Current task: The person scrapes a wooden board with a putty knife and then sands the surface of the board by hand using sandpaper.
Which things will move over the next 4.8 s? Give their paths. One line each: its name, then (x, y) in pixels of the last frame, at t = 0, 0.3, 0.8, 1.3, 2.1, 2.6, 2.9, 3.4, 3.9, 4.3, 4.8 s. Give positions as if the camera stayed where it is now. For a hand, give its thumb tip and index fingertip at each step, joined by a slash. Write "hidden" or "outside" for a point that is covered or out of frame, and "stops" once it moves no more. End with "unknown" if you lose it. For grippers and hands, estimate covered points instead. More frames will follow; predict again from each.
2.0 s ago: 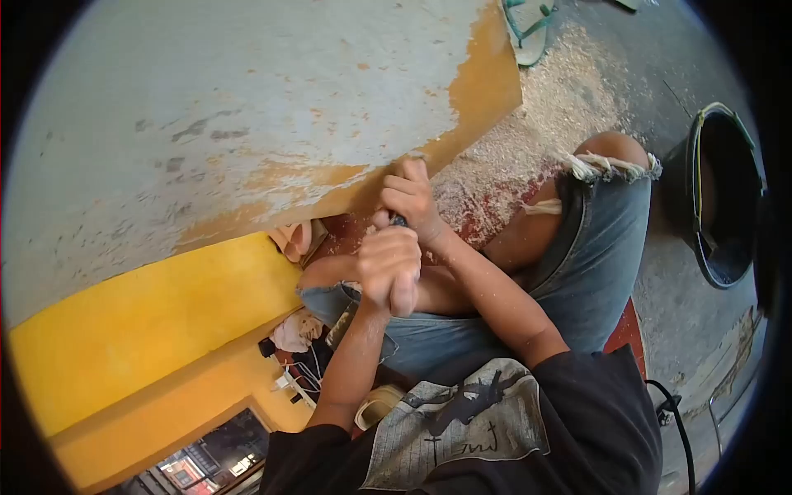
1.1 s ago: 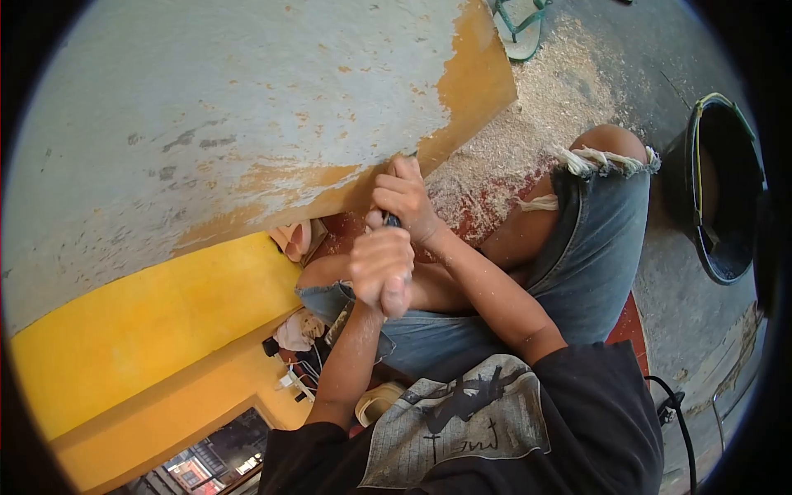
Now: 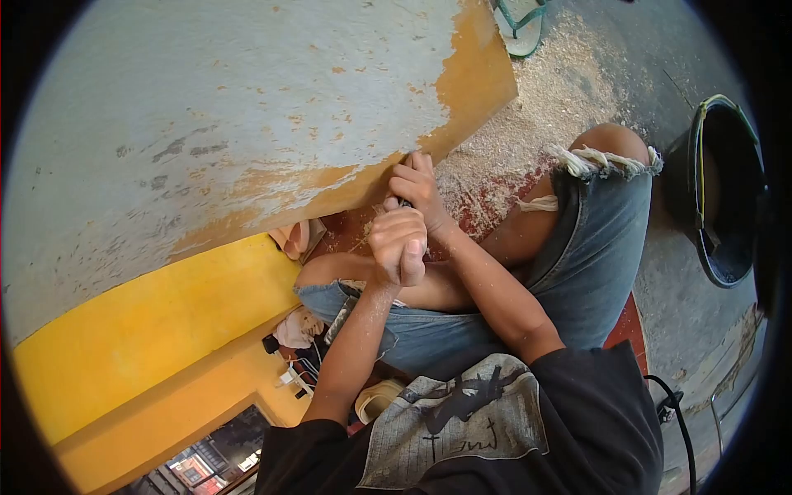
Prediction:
putty knife with dark handle: (406, 203) (400, 224) (413, 198) (412, 194) (431, 164) (428, 191) (447, 178) (442, 187) (448, 192) (450, 161) (452, 185)
left hand: (425, 237)/(414, 249) (432, 295)/(421, 289) (432, 248)/(426, 253) (425, 288)/(421, 278) (441, 240)/(432, 249) (462, 344)/(443, 307) (500, 303)/(470, 290) (510, 321)/(472, 293) (501, 293)/(461, 293) (476, 206)/(451, 236) (512, 286)/(474, 274)
right hand: (375, 208)/(396, 200) (370, 219)/(394, 205) (384, 196)/(406, 188) (371, 186)/(403, 173) (386, 162)/(416, 150) (369, 188)/(403, 171) (379, 182)/(418, 159) (384, 180)/(414, 165) (389, 187)/(421, 173) (402, 161)/(430, 154) (391, 184)/(427, 170)

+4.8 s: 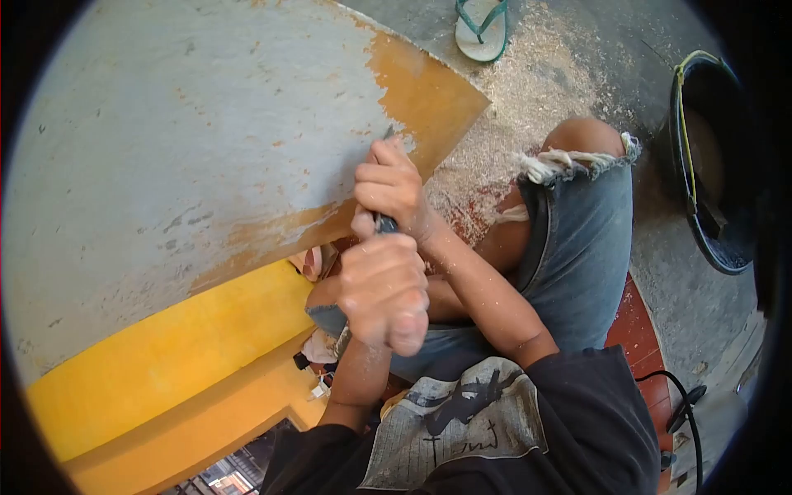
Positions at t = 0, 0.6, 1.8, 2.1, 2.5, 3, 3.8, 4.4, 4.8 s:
putty knife with dark handle: (385, 223) (385, 220) (396, 197) (399, 194) (375, 219) (375, 211) (382, 189) (361, 222) (367, 185)
left hand: (411, 314)/(409, 298) (401, 304)/(403, 301) (404, 243)/(407, 256) (406, 224)/(408, 245) (398, 279)/(397, 286) (363, 301)/(387, 293) (349, 290)/(387, 287) (344, 322)/(382, 311) (341, 279)/(367, 286)
right hand: (343, 225)/(376, 206) (350, 229)/(378, 211) (369, 204)/(393, 192) (375, 197)/(399, 190) (344, 217)/(371, 202) (348, 212)/(373, 197) (353, 209)/(374, 192) (324, 226)/(354, 202) (339, 210)/(361, 187)

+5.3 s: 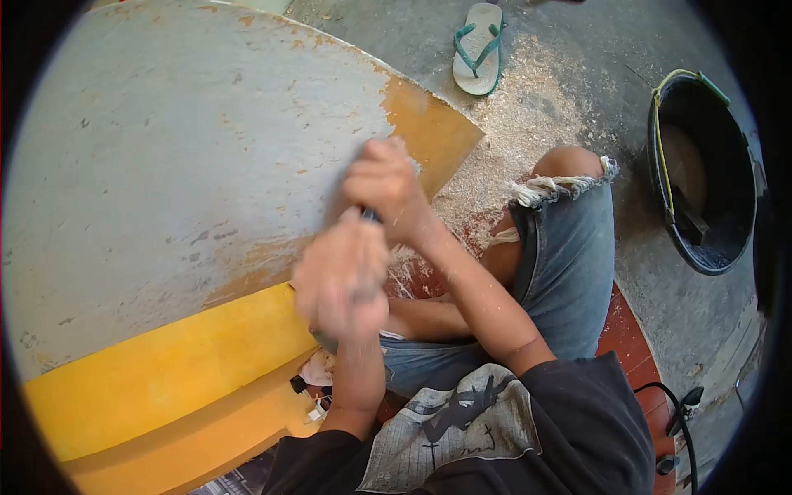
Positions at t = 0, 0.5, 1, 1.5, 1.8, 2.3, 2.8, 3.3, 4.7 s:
putty knife with dark handle: (370, 215) (373, 237) (382, 217) (346, 235) (318, 248) (264, 277) (363, 202) (357, 222) (360, 233)
left hand: (302, 257)/(353, 282) (367, 326)/(390, 321) (370, 258)/(385, 279) (353, 384)/(372, 381) (296, 429)/(329, 404) (229, 373)/(279, 360) (350, 286)/(378, 293) (353, 319)/(380, 311) (369, 343)/(381, 327)
right hand: (345, 222)/(368, 204) (343, 238)/(368, 221) (378, 222)/(388, 208) (398, 354)/(390, 336) (352, 361)/(337, 346) (272, 268)/(283, 260) (346, 186)/(372, 196) (340, 204)/(367, 208) (335, 227)/(360, 219)

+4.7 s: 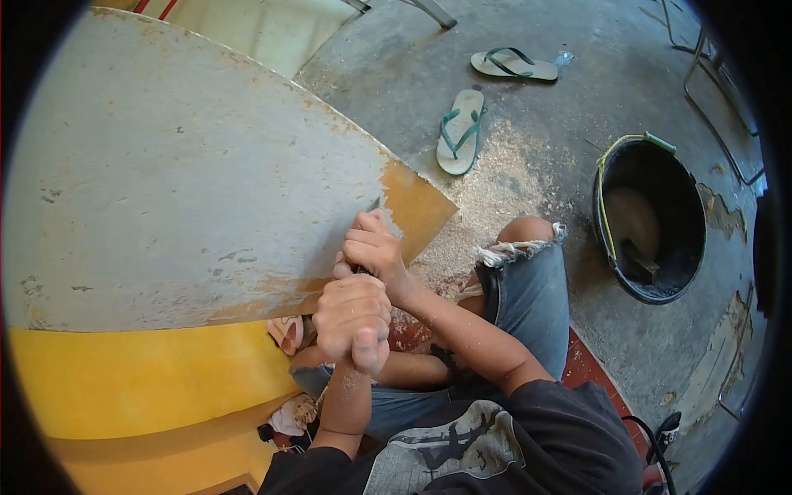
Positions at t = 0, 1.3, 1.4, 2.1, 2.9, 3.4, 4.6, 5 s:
putty knife with dark handle: (360, 269) (362, 260) (362, 258) (372, 267) (374, 263) (373, 270) (383, 271) (382, 278)
left hand: (369, 328)/(371, 335) (355, 289)/(362, 315) (361, 293)/(367, 316) (385, 307)/(381, 325) (375, 293)/(376, 314) (383, 299)/(380, 319) (393, 293)/(391, 312) (388, 302)/(389, 317)
right hand: (337, 268)/(357, 264) (337, 272)/(358, 267) (339, 268)/(362, 264) (346, 267)/(370, 265) (353, 265)/(371, 264) (353, 274)/(371, 272) (368, 273)/(384, 269) (367, 281)/(382, 278)

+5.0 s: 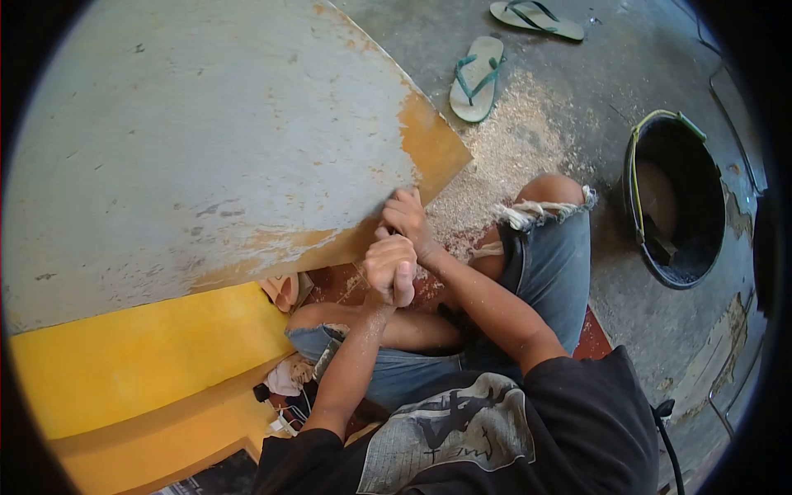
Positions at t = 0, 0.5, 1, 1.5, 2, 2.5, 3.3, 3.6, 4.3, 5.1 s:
putty knife with dark handle: (394, 231) (397, 237) (397, 241) (394, 246) (371, 223) (379, 218) (385, 203) (391, 204) (388, 201) (384, 236)
left hand: (404, 261)/(402, 277) (412, 269)/(407, 282) (417, 270)/(410, 282) (420, 275)/(410, 285) (422, 304)/(399, 303) (432, 310)/(402, 310) (419, 300)/(396, 312) (428, 280)/(404, 294) (396, 241)/(387, 268) (420, 288)/(406, 294)
right hand: (374, 234)/(391, 230) (378, 235)/(392, 230) (381, 241)/(393, 235) (381, 246)/(389, 239) (342, 214)/(375, 215) (350, 205)/(377, 210) (345, 204)/(369, 200) (348, 200)/(374, 191) (348, 211)/(375, 207) (352, 220)/(379, 215)

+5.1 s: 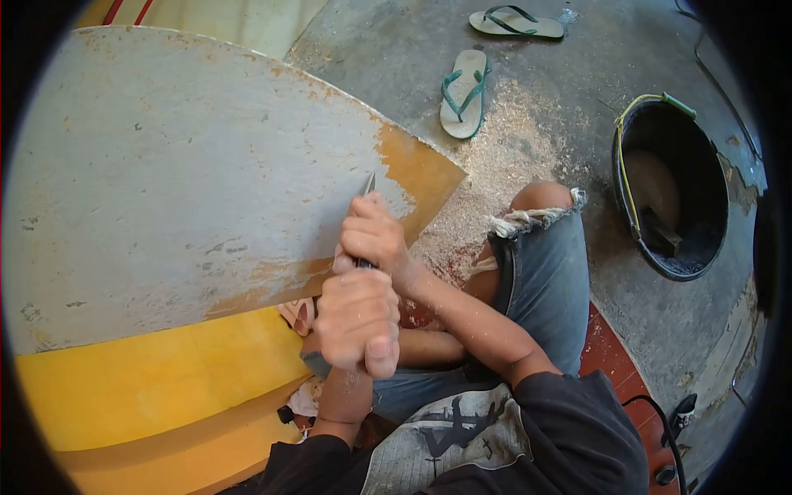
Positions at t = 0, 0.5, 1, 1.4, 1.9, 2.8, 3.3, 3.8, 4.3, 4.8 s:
putty knife with dark handle: (364, 262) (372, 241) (369, 253) (371, 253) (374, 253) (383, 251) stops
left hand: (383, 307)/(384, 313) (386, 291)/(386, 305) (390, 305)/(386, 317) (393, 300)/(389, 316) (391, 307)/(390, 319) (409, 295)/(401, 309) (402, 286)/(399, 301) (407, 277)/(402, 298) (409, 272)/(405, 293) (413, 271)/(406, 291)
right hand: (340, 249)/(364, 243) (352, 241)/(375, 237) (343, 246)/(369, 241) (344, 253)/(367, 247) (349, 258)/(374, 251) (354, 244)/(381, 241) (367, 240)/(390, 240) (362, 248)/(386, 244) stops

